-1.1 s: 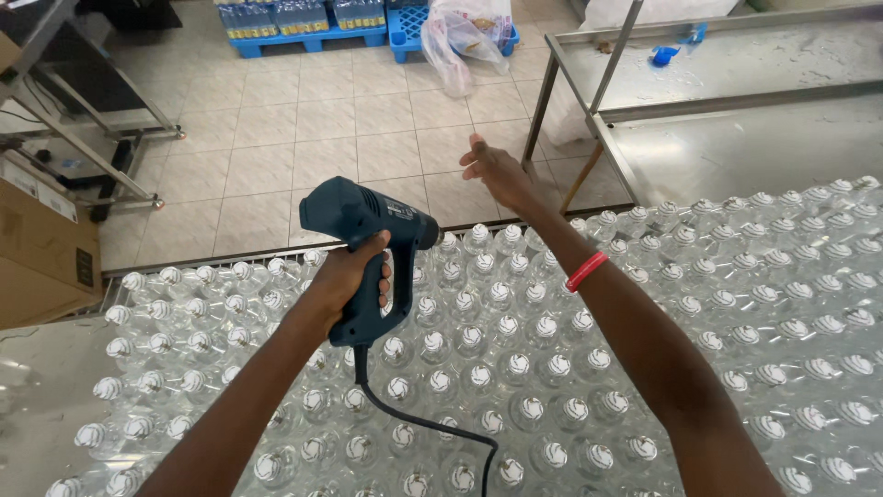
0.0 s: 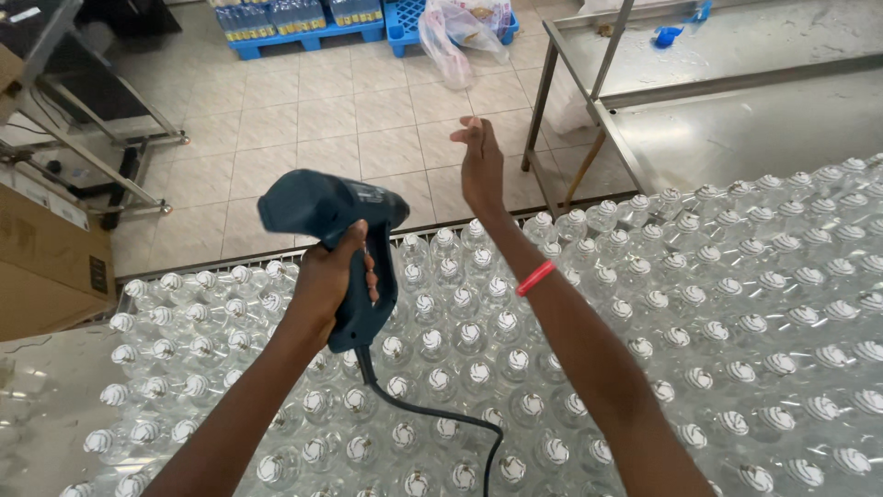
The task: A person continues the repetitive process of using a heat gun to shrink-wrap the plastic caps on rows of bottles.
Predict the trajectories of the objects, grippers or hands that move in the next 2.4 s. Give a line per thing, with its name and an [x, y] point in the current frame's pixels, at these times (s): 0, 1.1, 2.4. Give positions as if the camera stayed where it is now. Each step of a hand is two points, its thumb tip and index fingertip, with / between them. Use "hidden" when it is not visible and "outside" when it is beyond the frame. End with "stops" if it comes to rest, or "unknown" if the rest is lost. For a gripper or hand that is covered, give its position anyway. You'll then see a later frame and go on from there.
dark blue heat gun: [342, 235] [424, 227] [447, 230]
left hand: [370, 236]/[375, 274] [447, 237]/[445, 265] [470, 241]/[465, 271]
right hand: [472, 128]/[456, 129] [551, 126]/[522, 157] [601, 109]/[559, 142]

